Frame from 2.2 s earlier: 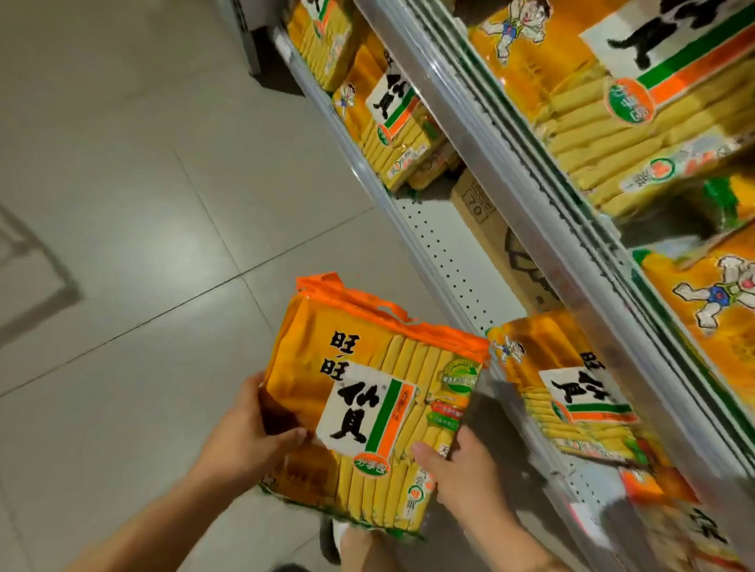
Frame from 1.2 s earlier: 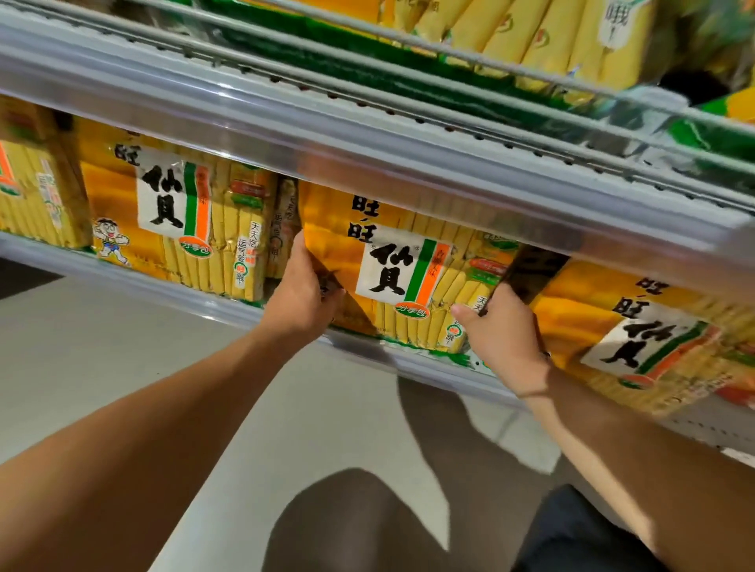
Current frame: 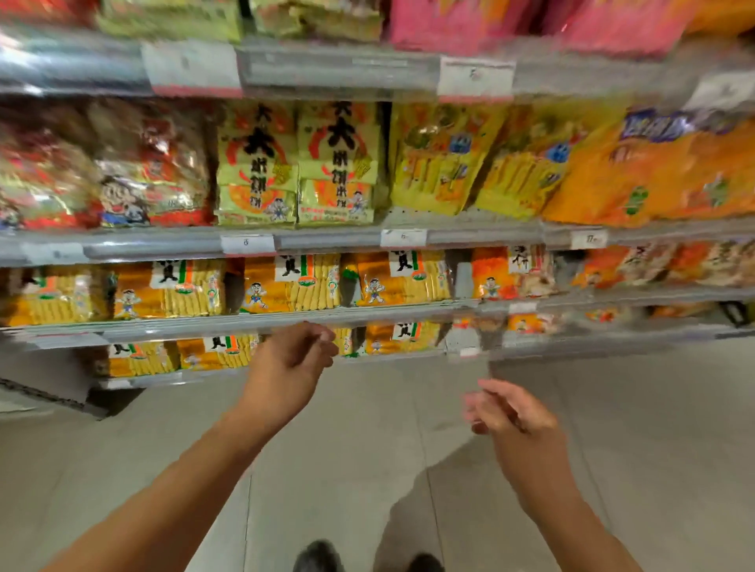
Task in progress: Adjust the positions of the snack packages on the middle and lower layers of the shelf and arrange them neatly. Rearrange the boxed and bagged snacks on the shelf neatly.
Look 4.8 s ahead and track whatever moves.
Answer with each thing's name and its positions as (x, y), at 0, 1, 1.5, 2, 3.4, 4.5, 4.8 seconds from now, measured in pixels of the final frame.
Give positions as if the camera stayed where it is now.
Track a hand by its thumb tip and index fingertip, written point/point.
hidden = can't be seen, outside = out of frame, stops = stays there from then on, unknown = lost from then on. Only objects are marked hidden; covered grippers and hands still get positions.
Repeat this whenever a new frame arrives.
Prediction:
right hand: (473, 403)/(472, 384) outside outside outside unknown

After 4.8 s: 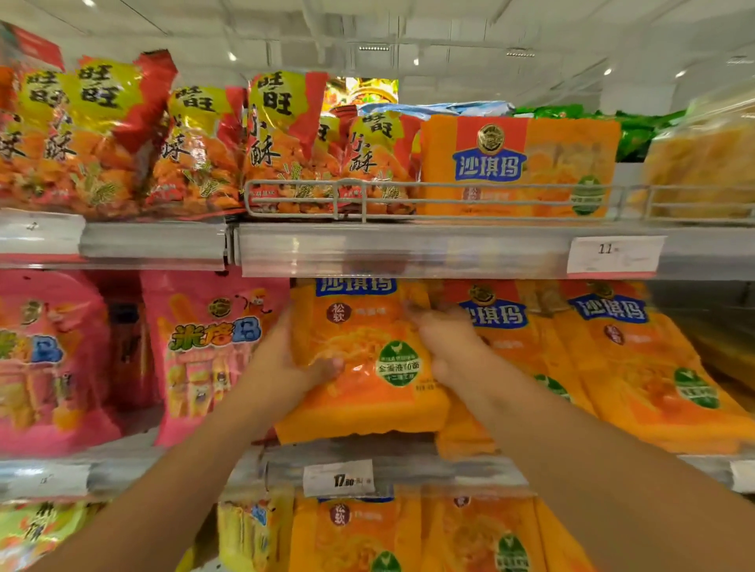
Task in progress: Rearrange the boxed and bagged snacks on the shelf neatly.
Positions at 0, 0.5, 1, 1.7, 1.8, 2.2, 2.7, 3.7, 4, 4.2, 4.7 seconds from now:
orange sachima bag: (363, 351) (364, 360) (364, 360) (370, 377) stops
rectangular orange sachima pack: (519, 167) (519, 167) (519, 167) (519, 167) (519, 167) (529, 167) (523, 169) (496, 173) stops
left hand: (350, 363)/(321, 301) (351, 386)/(317, 323) (346, 394)/(326, 344) (496, 223)/(483, 178) (509, 216)/(481, 187) (502, 211)/(482, 183) (504, 212)/(479, 176) (550, 219)/(553, 148) outside/(739, 202) outside outside/(741, 193)
right hand: (396, 303)/(407, 294) (406, 342)/(411, 307) (397, 387)/(404, 347) (574, 227)/(576, 172) (567, 221)/(569, 172) (513, 137)/(520, 84) (499, 173)/(496, 128) (731, 256)/(717, 188) outside outside outside

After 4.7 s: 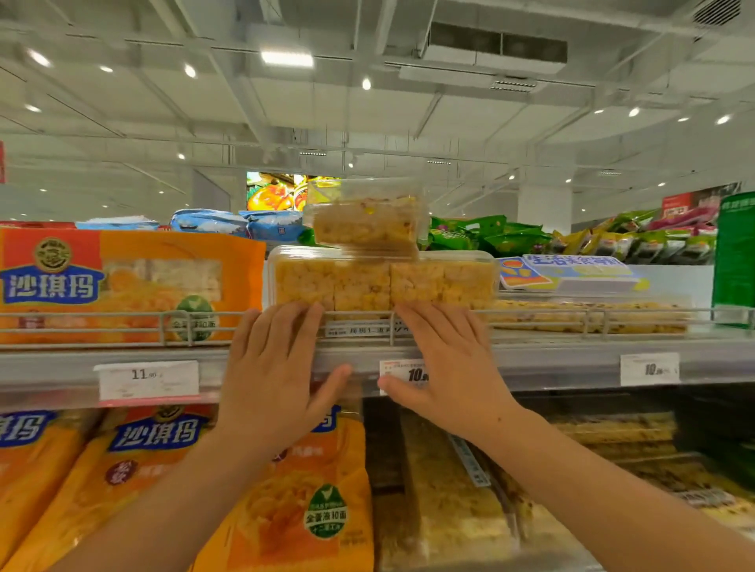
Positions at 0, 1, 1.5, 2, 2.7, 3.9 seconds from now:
clear box of cranberry sachima: (587, 317) (587, 317) (594, 315) (596, 287) (583, 287) (622, 296)
blue and white promotional card: (569, 274) (616, 270) (575, 266) stops
left hand: (343, 362)/(309, 313) (551, 343)/(525, 310) (551, 341)/(528, 315) (550, 338)/(525, 313) (550, 339)/(528, 312) (427, 388)/(429, 352)
right hand: (378, 378)/(399, 309) (568, 279)/(557, 266) (564, 295)/(564, 300) (576, 306)/(560, 256) (564, 309)/(556, 253) (392, 252)/(391, 198)

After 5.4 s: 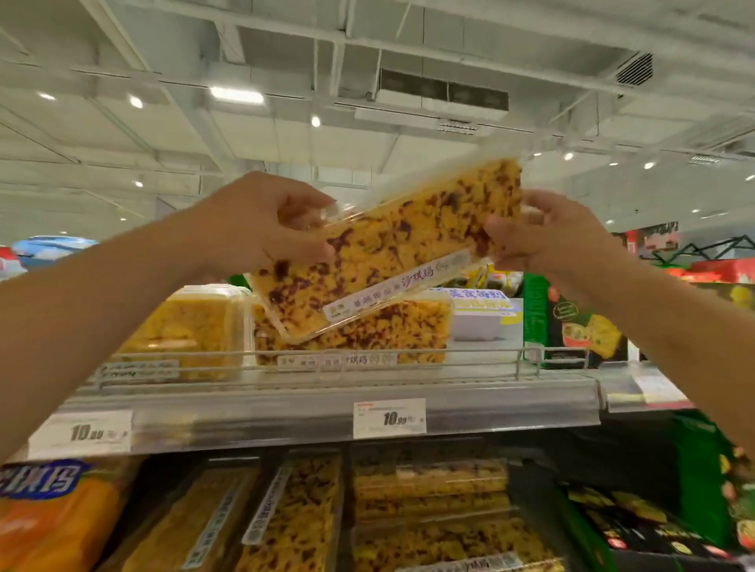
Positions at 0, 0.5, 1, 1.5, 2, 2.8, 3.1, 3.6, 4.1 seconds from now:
clear box of cranberry sachima: (389, 245) (379, 306) (355, 333) stops
clear box of cranberry sachima: (295, 517) (295, 517) (295, 517) (295, 517) (295, 517) (295, 517) (283, 540) outside (425, 552)
left hand: (336, 257)/(339, 205) (324, 282)/(349, 236) (316, 308)/(336, 259) (318, 328)/(337, 271) (352, 435)/(347, 374) outside outside outside outside
right hand: (484, 224)/(496, 199) (465, 308)/(465, 305) (442, 321)/(442, 323) (436, 324)/(435, 322) (452, 414)/(470, 356) outside/(338, 538) (297, 561)/(313, 541) outside outside/(511, 539)

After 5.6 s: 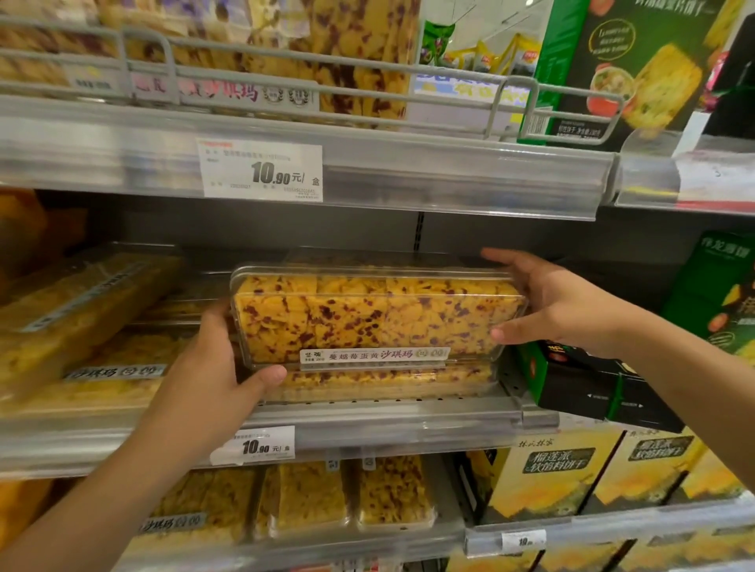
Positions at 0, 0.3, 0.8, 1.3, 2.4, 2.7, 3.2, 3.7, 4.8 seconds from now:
clear box of cranberry sachima: (377, 318) (376, 317) (417, 298) stops
clear box of almond sachima: (77, 316) (77, 316) (77, 316) (88, 320) (125, 308) (120, 311) (93, 311) (80, 331) (80, 331)
clear box of almond sachima: (307, 495) (307, 495) (307, 495) (307, 495) (307, 495) (307, 495) (307, 495) (307, 495) (244, 518)
left hand: (284, 366)/(243, 306) (283, 366)/(228, 298) outside/(44, 441) outside outside outside outside outside outside
right hand: (498, 344)/(477, 256) (492, 332)/(473, 245) (94, 400)/(96, 303) outside (78, 303)/(118, 253) (96, 312)/(112, 251) (87, 334)/(107, 232) outside outside

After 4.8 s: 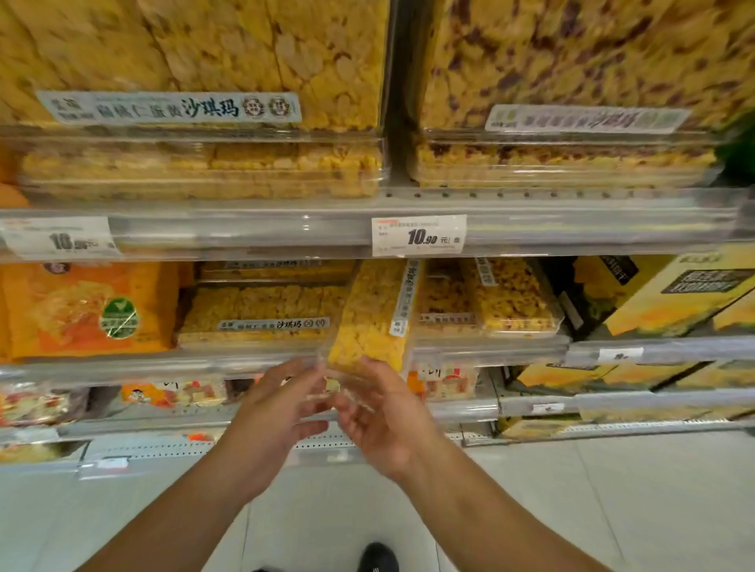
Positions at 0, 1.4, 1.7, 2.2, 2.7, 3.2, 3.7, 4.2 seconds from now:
clear box of almond sachima: (375, 321) (274, 292) (264, 293) (264, 287) (261, 288) (260, 288) (245, 292) (245, 292)
left hand: (323, 367)/(324, 365) (159, 306)/(166, 269) (154, 316)/(138, 279) (162, 312)/(134, 292) (166, 326)/(154, 313) (166, 335)/(157, 312) (328, 395)/(333, 381) (456, 385)/(461, 372)
right hand: (351, 363)/(337, 373) (354, 299)/(367, 285) (348, 301)/(361, 281) (346, 310)/(360, 278) (347, 317)/(348, 280) (342, 326)/(349, 289) (430, 362)/(444, 335) (533, 306)/(511, 324)

